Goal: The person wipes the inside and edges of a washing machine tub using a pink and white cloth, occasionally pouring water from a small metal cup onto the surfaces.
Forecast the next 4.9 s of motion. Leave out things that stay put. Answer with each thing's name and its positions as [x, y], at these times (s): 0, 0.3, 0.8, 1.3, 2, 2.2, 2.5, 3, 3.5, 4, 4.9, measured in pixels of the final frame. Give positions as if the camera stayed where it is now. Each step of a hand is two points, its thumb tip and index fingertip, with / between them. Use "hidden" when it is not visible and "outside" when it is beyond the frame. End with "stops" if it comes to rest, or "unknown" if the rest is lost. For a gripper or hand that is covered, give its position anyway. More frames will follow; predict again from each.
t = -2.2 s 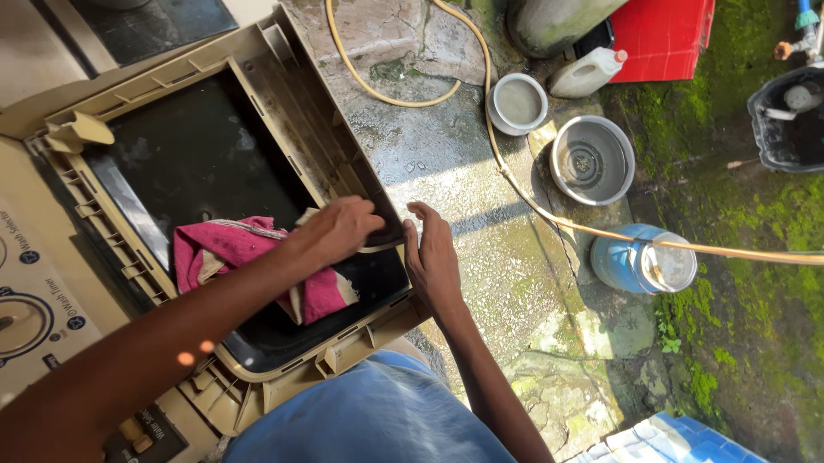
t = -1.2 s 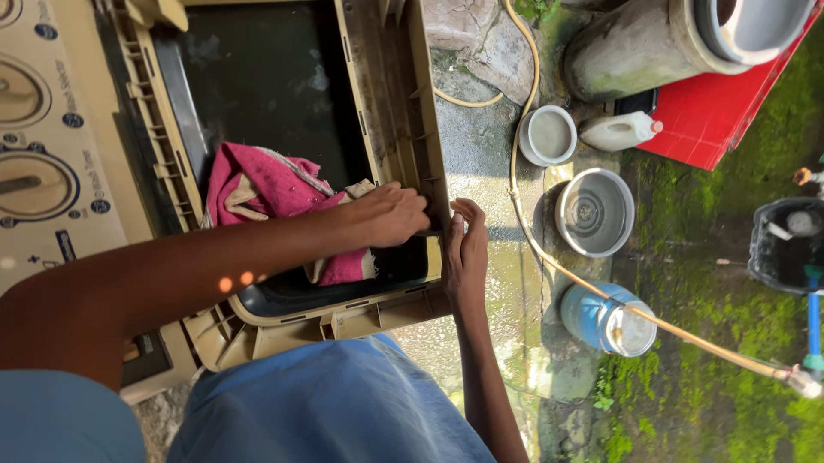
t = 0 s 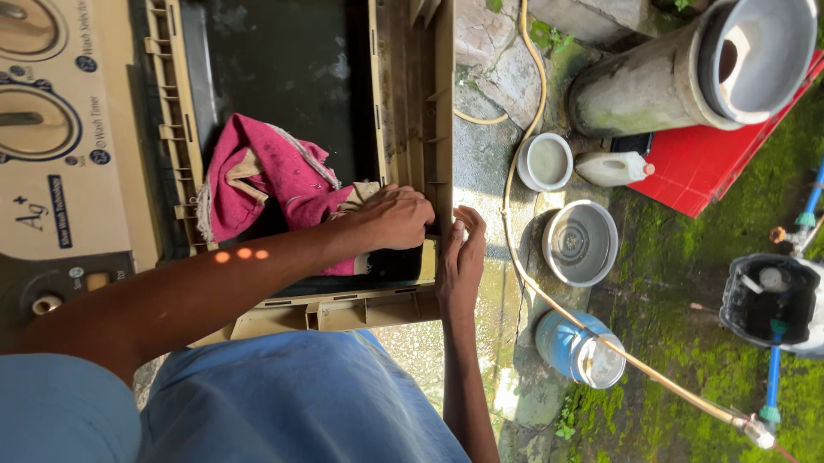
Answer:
pink and white cloth: [281, 186] [280, 180] [278, 182] [284, 180] [286, 176] [287, 176] [286, 166] [278, 157] [276, 162] stops
left hand: [415, 226]/[423, 224] [410, 214]/[413, 206] [419, 227]/[412, 224] [401, 201]/[401, 197] [397, 199]/[397, 195] [412, 206]/[407, 209] [414, 201]/[409, 201] [412, 205]/[403, 208] [407, 182]/[393, 184] [401, 207]/[422, 212] [411, 205]/[422, 208]

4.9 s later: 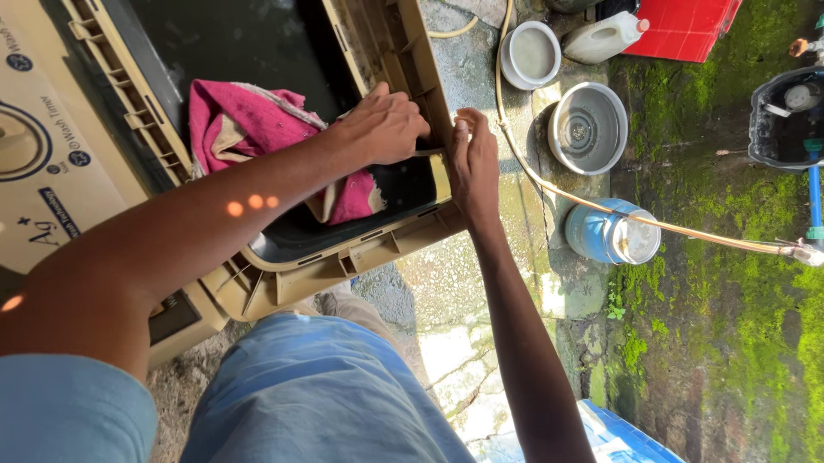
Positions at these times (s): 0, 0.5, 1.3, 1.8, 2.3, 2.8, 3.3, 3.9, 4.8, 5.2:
pink and white cloth: [270, 139] [272, 139] [278, 128] [291, 134] [283, 127] [280, 127] [282, 129] [286, 130] [283, 137] [290, 142]
left hand: [407, 136]/[419, 136] [409, 146]/[418, 146] [415, 147]/[405, 150] [421, 161]/[405, 156] [421, 156]/[412, 146] [396, 97]/[404, 79] [391, 104]/[387, 111] [396, 67]/[381, 80] [397, 106]/[383, 107] [389, 65]/[405, 72]

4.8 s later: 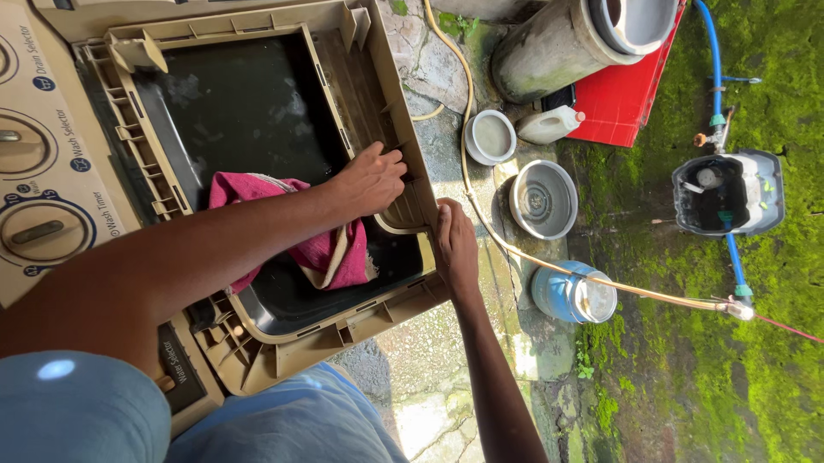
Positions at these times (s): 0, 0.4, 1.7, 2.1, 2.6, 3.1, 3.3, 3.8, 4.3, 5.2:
left hand: [389, 191]/[376, 192] [381, 158]/[395, 162] [388, 164]/[388, 167] [390, 188]/[388, 187] [396, 196]/[393, 188] [424, 183]/[420, 177] [437, 177]/[431, 168] [400, 194]/[394, 191] [410, 197]/[404, 189] [401, 192]/[398, 191]

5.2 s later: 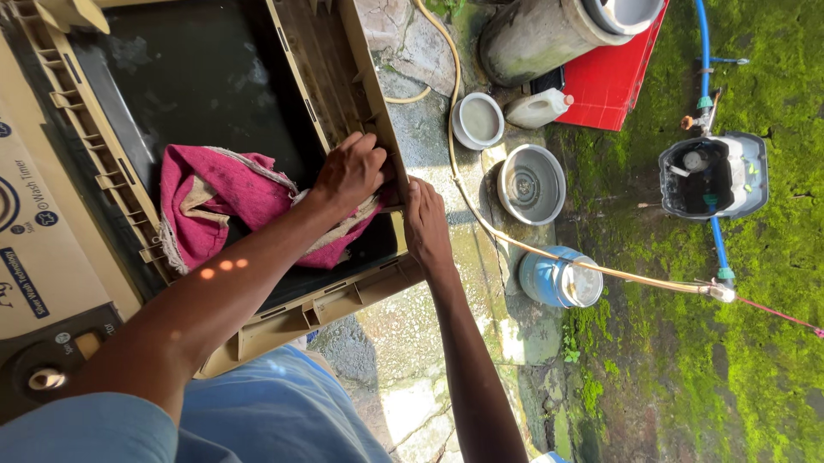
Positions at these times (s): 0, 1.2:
pink and white cloth: [251, 202] [262, 184]
left hand: [373, 169]/[369, 168] [357, 135]/[352, 119]

